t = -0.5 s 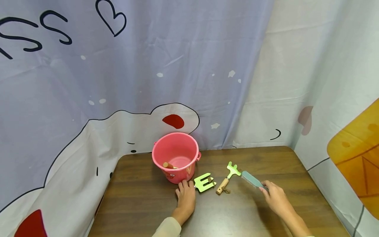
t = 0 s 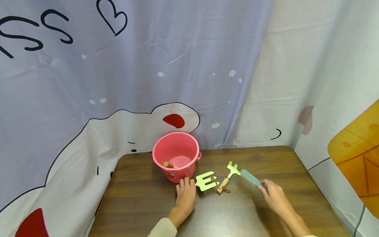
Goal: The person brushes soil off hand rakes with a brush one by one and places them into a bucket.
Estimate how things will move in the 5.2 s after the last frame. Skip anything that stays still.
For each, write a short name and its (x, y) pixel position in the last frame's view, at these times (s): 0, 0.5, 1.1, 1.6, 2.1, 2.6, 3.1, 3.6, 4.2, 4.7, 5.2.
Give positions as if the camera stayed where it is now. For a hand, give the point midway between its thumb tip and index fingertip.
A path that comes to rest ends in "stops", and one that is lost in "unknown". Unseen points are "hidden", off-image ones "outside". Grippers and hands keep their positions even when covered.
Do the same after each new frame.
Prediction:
light green three-pronged hand fork: (201, 184) (202, 182) (206, 179) (210, 172) stops
teal cleaning brush: (254, 180) (253, 179) (247, 177) (239, 172) (227, 174) (227, 173) (228, 174) (236, 172) (242, 172) (223, 176) (225, 174)
left hand: (193, 188) (195, 183) (197, 182) (201, 176) (202, 172) (201, 170) (202, 171) (198, 171) (198, 173) stops
right hand: (258, 184) (256, 183) (250, 180) (242, 176) (231, 177) (230, 177) (232, 177) (240, 176) (245, 176) (226, 180) (228, 179)

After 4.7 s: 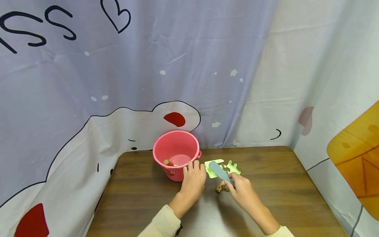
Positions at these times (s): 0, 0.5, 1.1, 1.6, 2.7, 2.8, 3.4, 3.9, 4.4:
teal cleaning brush: (223, 174) (224, 173) (230, 173) (239, 171) (221, 176) (220, 176) (228, 174) (235, 172) (239, 170)
right hand: (226, 178) (227, 177) (234, 177) (241, 175) (224, 180) (224, 180) (231, 178) (237, 176) (242, 175)

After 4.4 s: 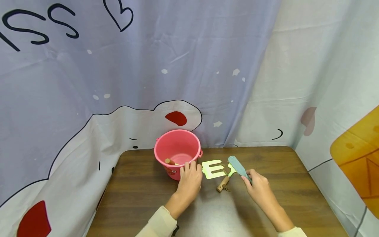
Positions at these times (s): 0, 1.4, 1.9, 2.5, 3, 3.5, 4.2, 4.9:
teal cleaning brush: (240, 170) (229, 173) (236, 171) (241, 171) (225, 174) (223, 175) (241, 172) (237, 171)
right hand: (243, 174) (232, 177) (240, 175) (244, 176) (229, 179) (226, 180) (243, 176) (240, 176)

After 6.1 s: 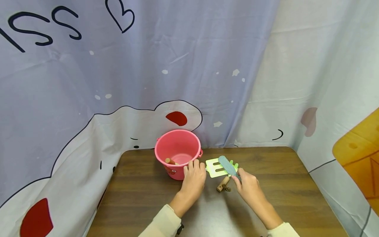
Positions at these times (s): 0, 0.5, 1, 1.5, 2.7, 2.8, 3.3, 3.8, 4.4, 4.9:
teal cleaning brush: (231, 170) (243, 170) (245, 171) (244, 171) (247, 172) (247, 172) (246, 167) (230, 169) (220, 168) (231, 167)
right hand: (234, 176) (245, 175) (248, 177) (247, 177) (249, 177) (250, 177) (248, 172) (234, 174) (224, 175) (235, 173)

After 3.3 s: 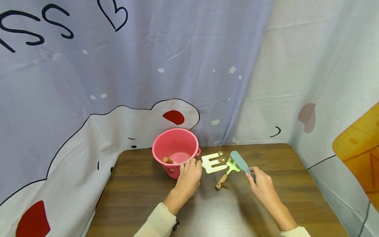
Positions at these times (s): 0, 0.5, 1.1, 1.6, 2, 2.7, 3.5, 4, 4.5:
teal cleaning brush: (243, 165) (228, 167) (218, 167) (229, 165) (235, 164) (227, 167) (230, 169) (238, 166) (222, 170)
right hand: (246, 170) (232, 172) (222, 174) (233, 171) (239, 170) (231, 173) (233, 175) (240, 172) (227, 175)

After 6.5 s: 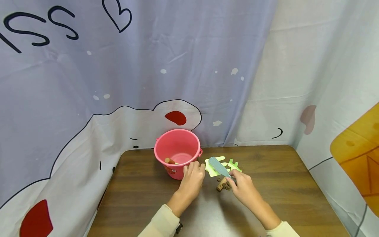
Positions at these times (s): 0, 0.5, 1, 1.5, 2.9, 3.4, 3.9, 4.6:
light green three-pronged hand fork: (208, 168) (208, 167) (207, 167) (209, 168) (206, 165) (195, 157) (177, 148) (173, 146)
teal cleaning brush: (222, 170) (229, 169) (244, 169) (230, 168) (246, 170) (249, 171) (252, 170) (256, 172)
left hand: (201, 169) (200, 169) (199, 168) (200, 168) (196, 167) (186, 161) (169, 154) (169, 156)
right hand: (227, 176) (233, 175) (247, 175) (234, 174) (249, 176) (252, 177) (256, 176) (259, 178)

